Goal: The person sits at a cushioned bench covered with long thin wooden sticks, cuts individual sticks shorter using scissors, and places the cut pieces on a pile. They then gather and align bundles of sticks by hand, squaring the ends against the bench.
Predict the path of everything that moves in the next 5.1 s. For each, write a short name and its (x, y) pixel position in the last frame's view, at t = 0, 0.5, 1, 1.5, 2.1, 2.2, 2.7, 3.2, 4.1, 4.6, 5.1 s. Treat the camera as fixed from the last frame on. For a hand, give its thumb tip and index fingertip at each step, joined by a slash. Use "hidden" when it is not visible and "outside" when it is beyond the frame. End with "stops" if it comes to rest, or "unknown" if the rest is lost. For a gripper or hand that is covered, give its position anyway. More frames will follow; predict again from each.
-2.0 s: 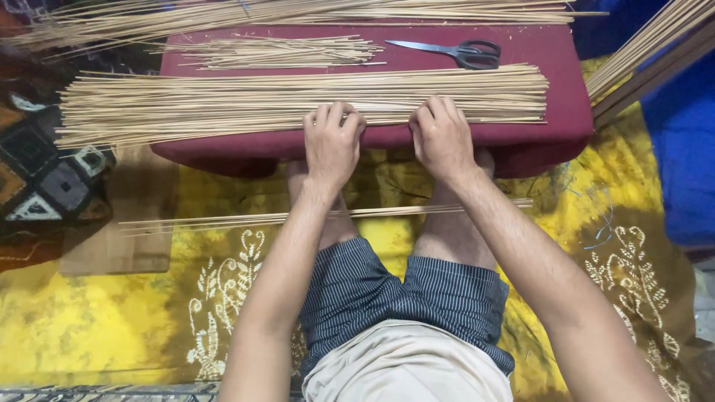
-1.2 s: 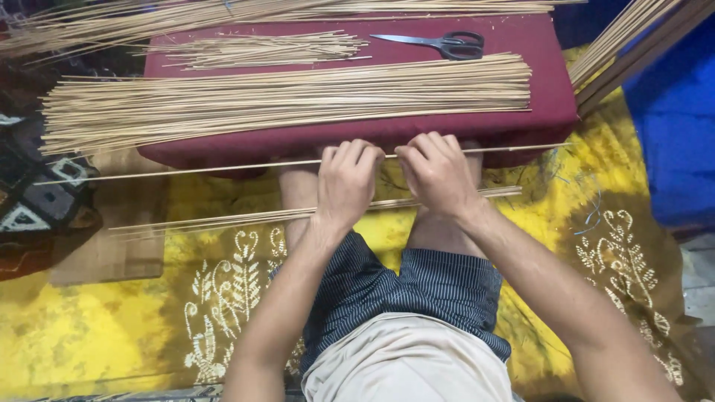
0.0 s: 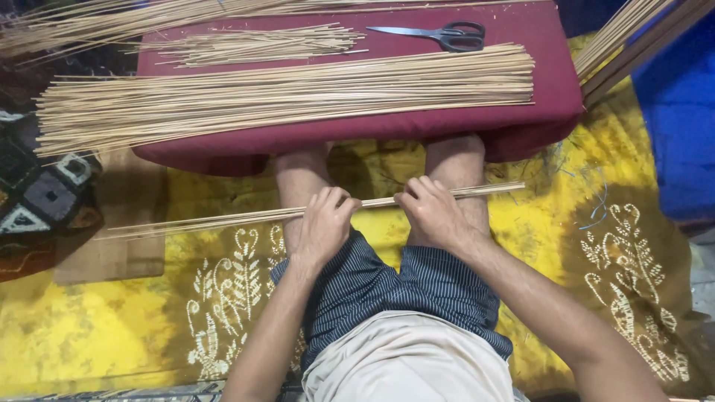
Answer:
small bundle of thin wooden sticks: (313, 210) (314, 211) (312, 210) (310, 210) (310, 210) (310, 210) (310, 210) (311, 209) (313, 209) (307, 211) (239, 229)
long thin wooden stick: hidden hidden hidden hidden (271, 120) (267, 124) (287, 189) (300, 202) hidden hidden hidden
left hand: (352, 209)/(355, 209) (353, 211)/(357, 207) (354, 195)/(356, 190) (336, 117)/(337, 117) (335, 115)/(335, 116) (337, 115)/(338, 118) (347, 182)/(346, 182) (346, 203)/(350, 200) (350, 207)/(354, 205) (357, 211)/(361, 201) (353, 208)/(354, 200)
right hand: (402, 202)/(405, 203) (400, 206)/(406, 205) (398, 196)/(401, 187) (397, 112)/(399, 111) (397, 117)/(400, 112) (400, 118)/(404, 114) (417, 177)/(407, 173) (419, 200)/(410, 194) (416, 205)/(412, 198) (411, 210)/(413, 189) (411, 198)/(424, 193)

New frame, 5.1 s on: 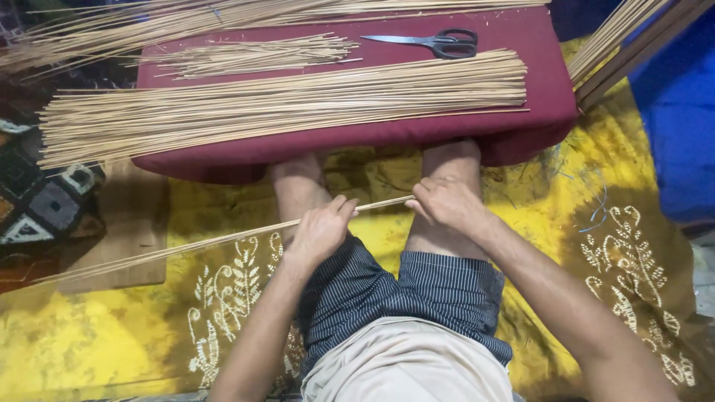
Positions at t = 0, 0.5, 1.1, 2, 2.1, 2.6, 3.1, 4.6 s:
small bundle of thin wooden sticks: (240, 236) (247, 243) (250, 243) (300, 218) stops
left hand: (353, 214)/(354, 206) (362, 216)/(359, 216) (373, 218)/(372, 220) (382, 212)/(380, 212) (375, 211)/(373, 210) (380, 215)/(380, 200) (367, 177)/(365, 156) (334, 88)/(330, 88)
right hand: (411, 204)/(424, 198) (477, 138)/(438, 152) (417, 185)/(417, 167) (403, 213)/(408, 210) (410, 212)/(414, 207) (410, 219)/(416, 206) (403, 168)/(404, 153) (387, 89)/(391, 88)

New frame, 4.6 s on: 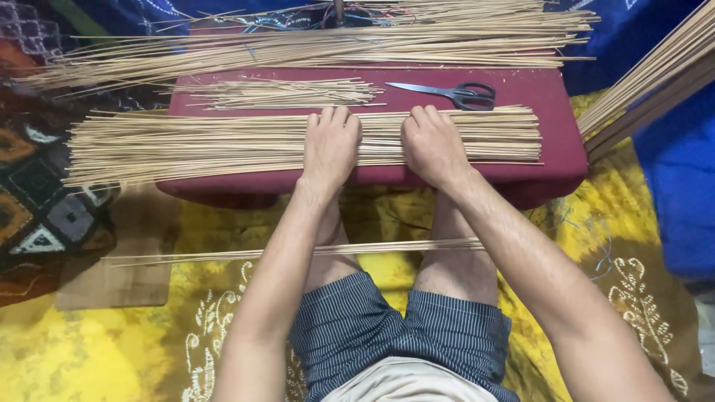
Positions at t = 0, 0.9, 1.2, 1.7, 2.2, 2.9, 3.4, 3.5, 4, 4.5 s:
long thin wooden stick: hidden (301, 225) (302, 244) hidden hidden hidden hidden hidden hidden hidden
left hand: (357, 129)/(353, 129) (358, 227)/(365, 224) (365, 247)/(369, 245) (370, 252)/(371, 252) (373, 253)/(371, 253) (378, 257)/(378, 252) (378, 254)/(373, 254) (380, 257)/(378, 251) (389, 261)/(394, 242) (391, 257)/(397, 245)
right hand: (408, 133)/(412, 133) (430, 230)/(430, 226) (425, 246)/(425, 245) (429, 255)/(428, 252) (433, 255)/(433, 253) (425, 257)/(423, 233) (425, 256)/(419, 232) (424, 255)/(418, 232) (533, 221)/(511, 201) (544, 212)/(505, 198)

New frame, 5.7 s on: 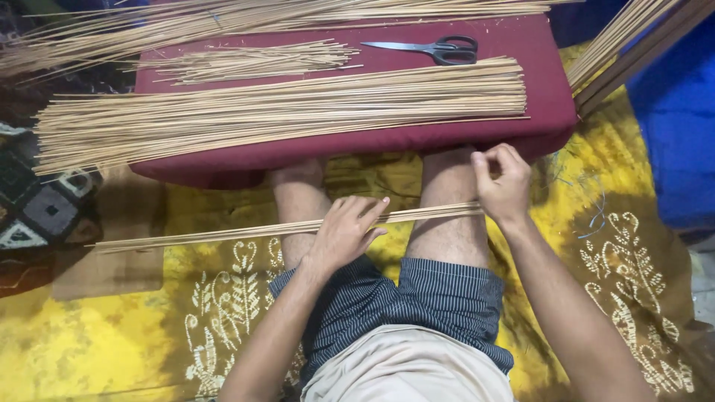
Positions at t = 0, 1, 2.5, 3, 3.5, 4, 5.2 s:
left hand: (385, 234)/(386, 204) (323, 111)/(321, 116) (332, 228)/(331, 229) (331, 231)/(330, 232) (332, 232)/(330, 231) (337, 234)/(335, 228) (344, 237)/(350, 222)
right hand: (474, 158)/(478, 167) (397, 111)/(396, 113) (401, 221)/(406, 226) (399, 222)/(404, 227) (398, 223)/(404, 227) (431, 198)/(435, 199) (537, 161)/(493, 173)

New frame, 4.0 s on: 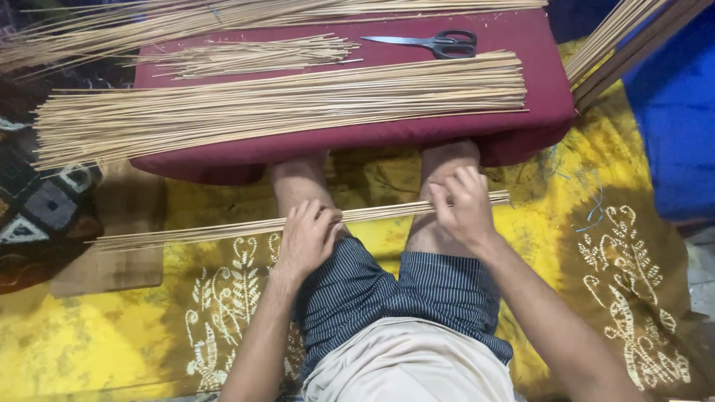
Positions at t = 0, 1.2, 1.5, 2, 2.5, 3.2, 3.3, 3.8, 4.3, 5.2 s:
long thin wooden stick: hidden hidden hidden hidden hidden (307, 142) (307, 160) (282, 217) hidden hidden
left hand: (339, 226)/(336, 219) (345, 228)/(351, 214) (351, 218)/(351, 196) (314, 111)/(315, 104) (318, 114)/(313, 115) (340, 145)/(336, 133) (351, 158)/(351, 151) (347, 207)/(349, 205) (355, 221)/(359, 221) (359, 230)/(361, 213)
right hand: (431, 188)/(435, 189) (536, 150)/(492, 164) (468, 152)/(475, 162) (376, 111)/(376, 102) (373, 107)/(383, 113) (385, 132)/(390, 137) (382, 147)/(387, 150) (424, 195)/(424, 194) (437, 217)/(434, 212) (429, 217)/(431, 206)

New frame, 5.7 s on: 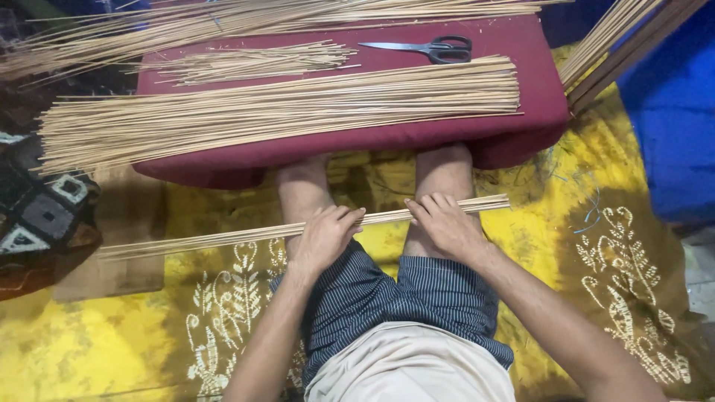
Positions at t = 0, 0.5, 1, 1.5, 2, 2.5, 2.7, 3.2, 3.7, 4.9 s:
left hand: (359, 230)/(362, 214) (362, 208)/(362, 189) (355, 166)/(355, 149) (334, 128)/(331, 114) (334, 118)/(334, 115) (341, 118)/(333, 114) (338, 117)/(335, 113) (336, 116)/(335, 110) (338, 117)/(336, 104) (337, 117)/(336, 113)
right hand: (414, 221)/(409, 203) (399, 195)/(397, 168) (392, 142)/(393, 114) (397, 122)/(396, 103) (396, 113)/(397, 104) (397, 109)/(397, 108) (399, 108)/(397, 109) (400, 105)/(398, 106) (402, 102)/(400, 103) (409, 106)/(411, 107)

